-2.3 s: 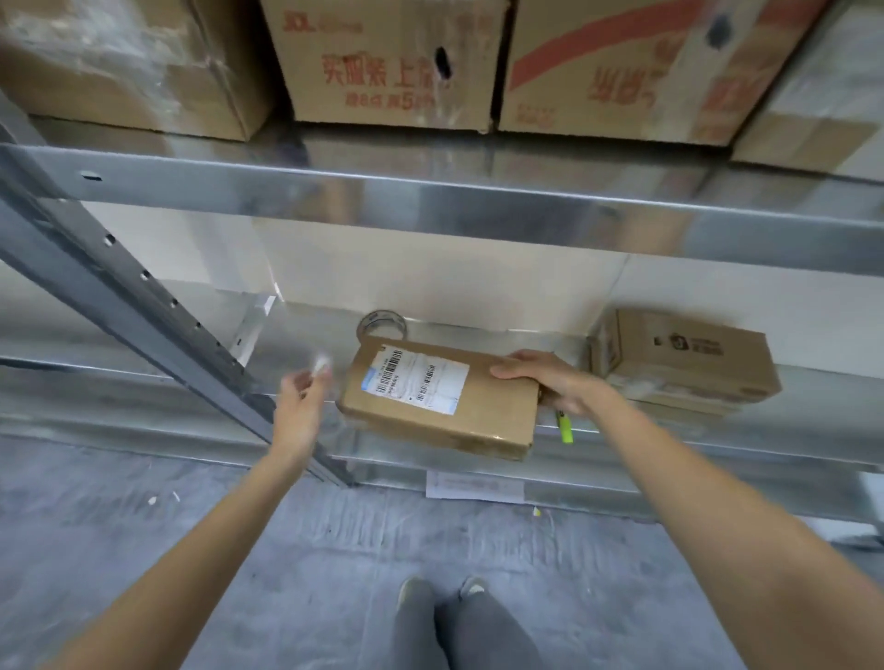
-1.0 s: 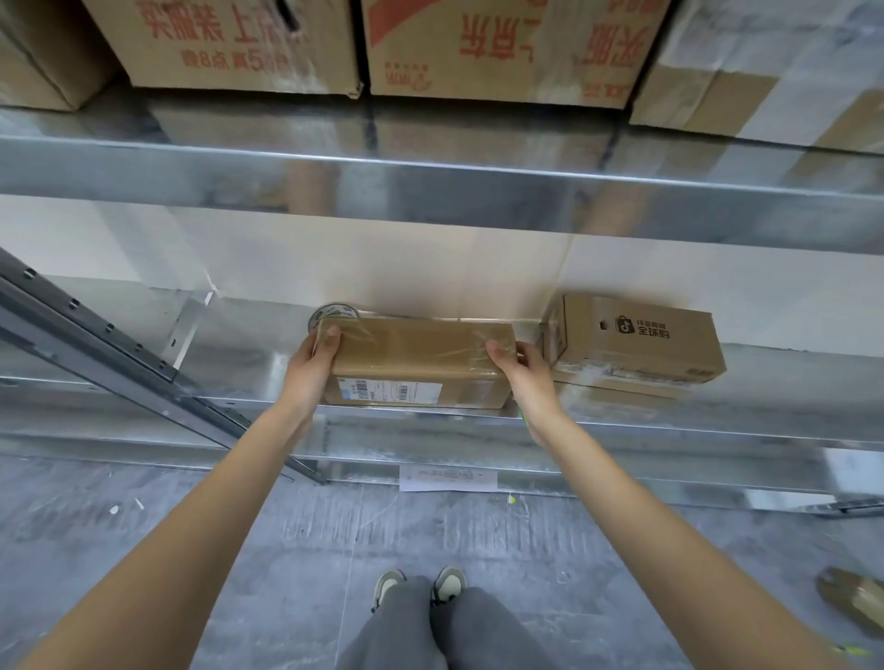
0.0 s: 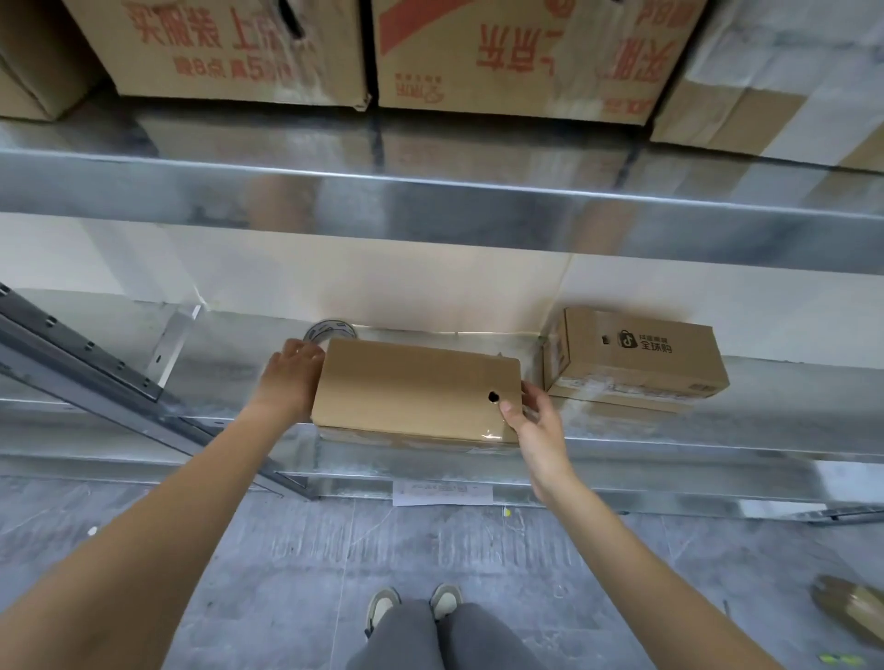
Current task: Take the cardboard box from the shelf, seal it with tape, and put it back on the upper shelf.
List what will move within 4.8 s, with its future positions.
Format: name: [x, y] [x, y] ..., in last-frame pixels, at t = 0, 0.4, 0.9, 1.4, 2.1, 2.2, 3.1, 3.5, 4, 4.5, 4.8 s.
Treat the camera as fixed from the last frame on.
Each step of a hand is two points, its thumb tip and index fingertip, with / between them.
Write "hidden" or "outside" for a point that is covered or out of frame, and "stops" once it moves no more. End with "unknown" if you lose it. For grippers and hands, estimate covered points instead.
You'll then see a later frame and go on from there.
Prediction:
cardboard box with white shipping label: [417, 391] [408, 385] [378, 373] [378, 373] [378, 373] [378, 373] [378, 373] [378, 373] [378, 373] [380, 371] [387, 366]
roll of clear tape: [329, 334] [242, 322] [453, 374] [465, 398] [444, 446] [448, 451] [447, 467] [445, 454] [447, 453] [439, 460] [419, 465]
left hand: [318, 381]/[323, 355] [264, 317]/[259, 326] [451, 369]/[453, 384] [480, 398]/[479, 407] [463, 426]/[456, 451] [465, 431]/[464, 456] [446, 443]/[461, 453] [444, 424]/[457, 432] [449, 412]/[456, 427] [457, 414]/[433, 378] [447, 423]/[426, 379]
right hand: [502, 402]/[519, 379] [491, 395]/[502, 381] [474, 315]/[465, 318] [472, 359]/[467, 359] [485, 356]/[492, 372] [481, 361]/[488, 374] [454, 331]/[455, 327] [450, 328]/[454, 327] [453, 335]/[456, 332] [459, 335]/[447, 337] [479, 341]/[471, 321]

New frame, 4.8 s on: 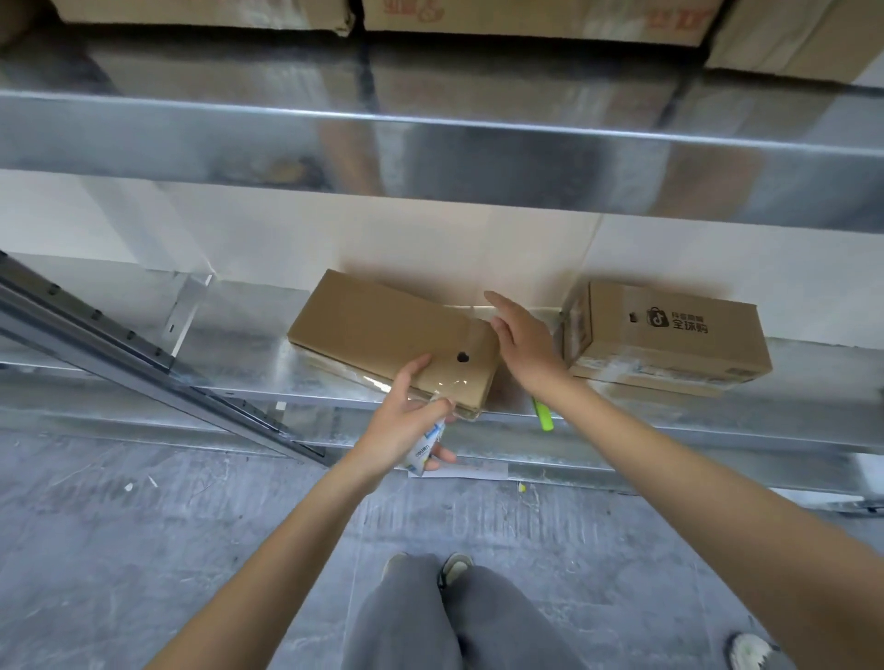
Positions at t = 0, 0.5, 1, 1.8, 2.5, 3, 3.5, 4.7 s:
cardboard box with white shipping label: [395, 341] [399, 338] [401, 339] [392, 342] [399, 345] [396, 348] [388, 347] [388, 360]
roll of clear tape: [427, 443] [417, 442] [423, 433] [421, 446] [437, 380] [376, 426] [382, 439] [437, 378]
left hand: [456, 402]/[436, 355] [451, 406]/[435, 354] [437, 435]/[427, 406] [439, 456]/[429, 462] [416, 401]/[422, 364] [360, 434]/[371, 414] [393, 437]/[399, 430] [416, 395]/[422, 397]
right hand: [495, 316]/[487, 295] [460, 419]/[451, 363] [460, 419]/[431, 383] [451, 424]/[453, 330] [450, 408]/[480, 363] [428, 431]/[462, 345] [431, 428]/[422, 387] [474, 390]/[457, 365]

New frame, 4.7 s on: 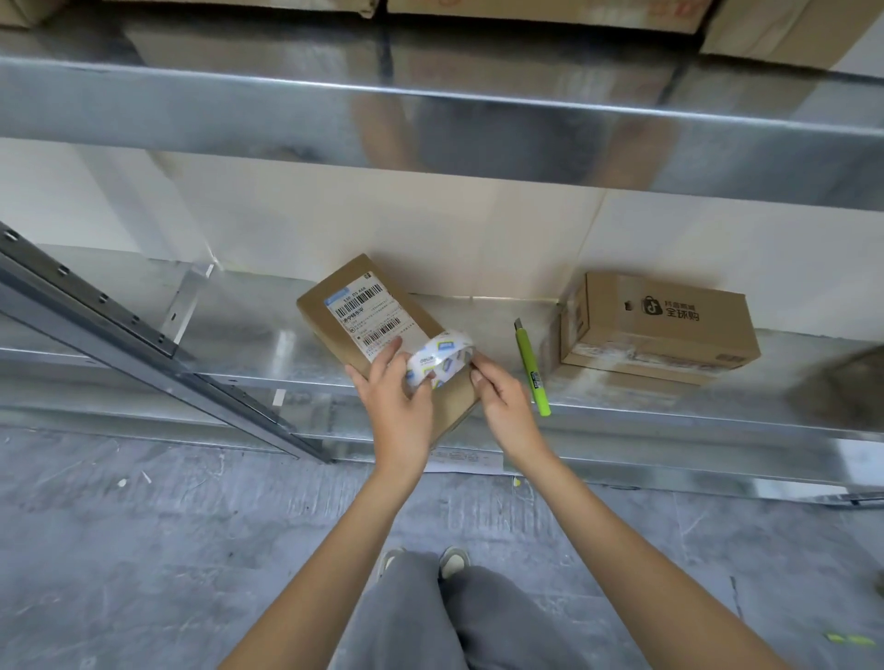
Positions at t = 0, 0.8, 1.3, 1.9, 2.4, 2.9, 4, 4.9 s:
cardboard box with white shipping label: [391, 345] [385, 359] [381, 361] [372, 368] [373, 367] [376, 362] [390, 328] [382, 322]
roll of clear tape: [439, 362] [383, 458] [381, 456] [388, 462] [384, 470] [391, 460] [467, 309] [427, 341]
left hand: [419, 380]/[425, 380] [384, 437]/[379, 437] [392, 433]/[403, 395] [384, 456]/[379, 388] [389, 449]/[383, 381] [392, 444]/[382, 376] [457, 317]/[464, 330] [409, 327]/[428, 343]
right hand: [474, 376]/[458, 352] [480, 372]/[449, 342] [483, 370]/[451, 342] [473, 387]/[445, 347] [413, 460]/[428, 375] [441, 437]/[411, 410] [450, 385]/[476, 313] [441, 358]/[450, 322]

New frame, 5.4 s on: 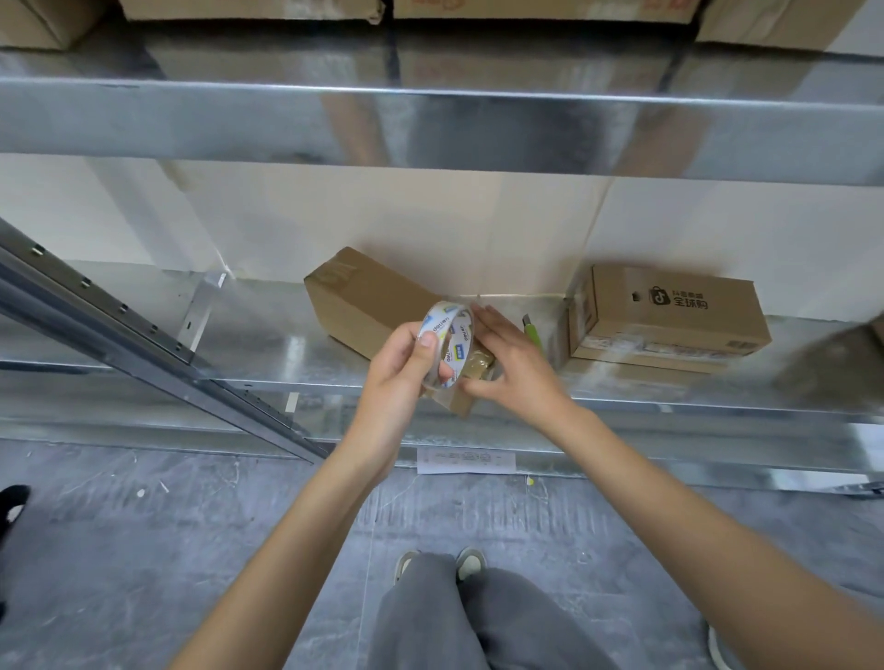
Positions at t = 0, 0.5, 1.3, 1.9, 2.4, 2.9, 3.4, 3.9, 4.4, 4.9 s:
roll of clear tape: [445, 345] [424, 395] [431, 410] [425, 408] [459, 364] [441, 362] [428, 378] [413, 378] [416, 372] [415, 371]
green utility knife: [532, 336] [532, 336] [532, 336] [532, 336] [532, 336] [532, 336] [532, 336] [532, 336] [556, 341] [536, 327]
left hand: [433, 333]/[449, 353] [415, 393]/[432, 405] [421, 429]/[431, 448] [442, 416]/[429, 409] [487, 330]/[472, 362] [487, 335]/[475, 349] [471, 347]/[457, 376] [451, 352]/[444, 379] [452, 349]/[444, 365] [457, 347]/[447, 368]
right hand: [455, 381]/[465, 314] [450, 380]/[467, 309] [460, 395]/[440, 335] [455, 377]/[455, 316] [468, 360]/[462, 338] [472, 362]/[467, 330] [457, 378]/[467, 326] [457, 383]/[466, 329] [535, 356]/[546, 335] [505, 336]/[527, 359]

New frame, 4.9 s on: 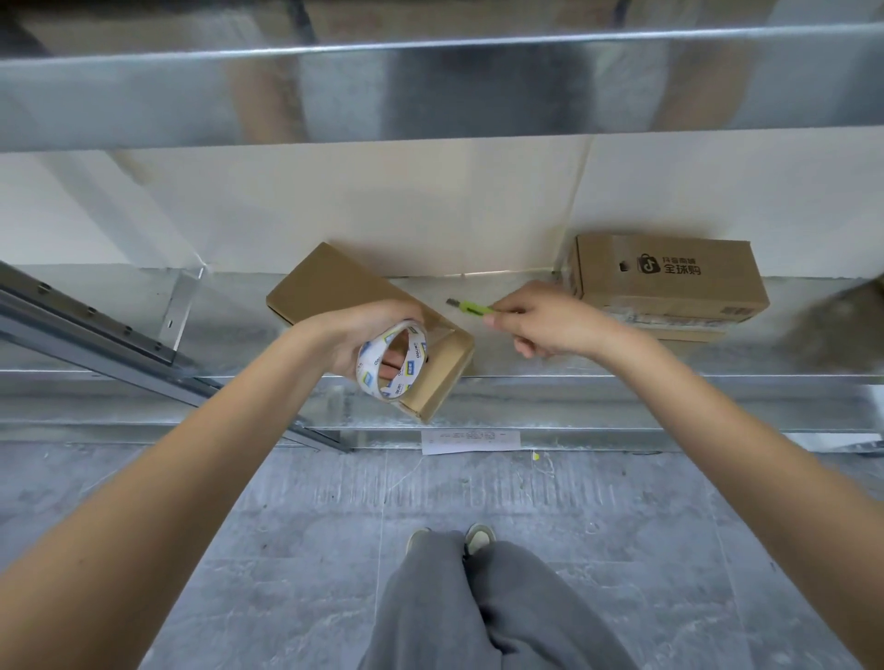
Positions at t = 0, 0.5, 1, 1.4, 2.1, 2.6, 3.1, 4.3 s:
roll of clear tape: [391, 359] [390, 361] [388, 361] [386, 360] [371, 361] [359, 361] [378, 380] [422, 333]
green utility knife: [486, 312] [455, 334] [455, 334] [496, 296] [524, 330] stops
left hand: [433, 332]/[424, 354] [440, 340]/[429, 357] [438, 338]/[429, 355] [434, 332]/[429, 352] [387, 317]/[402, 334] [373, 310]/[389, 321] [383, 333]/[404, 329] [451, 312]/[455, 307]
right hand: [483, 317]/[507, 340] [459, 331]/[479, 348] [461, 332]/[479, 348] [504, 295]/[510, 317] [420, 404]/[444, 309] [410, 403]/[422, 337] [424, 302]/[419, 294] [459, 285]/[458, 291]

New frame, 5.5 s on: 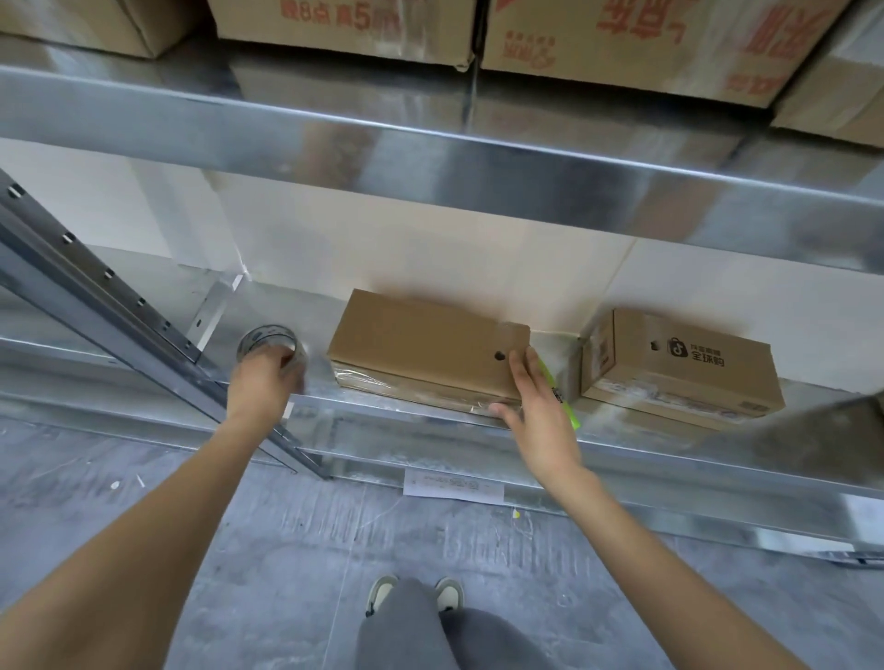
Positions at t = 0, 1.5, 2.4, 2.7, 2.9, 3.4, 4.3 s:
cardboard box with white shipping label: [430, 352] [434, 352] [434, 352] [432, 354] [436, 368] [438, 368] [433, 360]
left hand: [301, 362]/[290, 376] [366, 306]/[341, 311] [370, 298]/[354, 326] [364, 298]/[341, 308] [383, 328]/[350, 340] [380, 325]/[348, 342] [372, 298]/[357, 334]
right hand: [488, 402]/[512, 349] [525, 344]/[543, 388] [489, 383]/[526, 324] [506, 327]/[518, 337] [507, 338]/[527, 341] [471, 456]/[494, 398] [465, 354]/[500, 312]

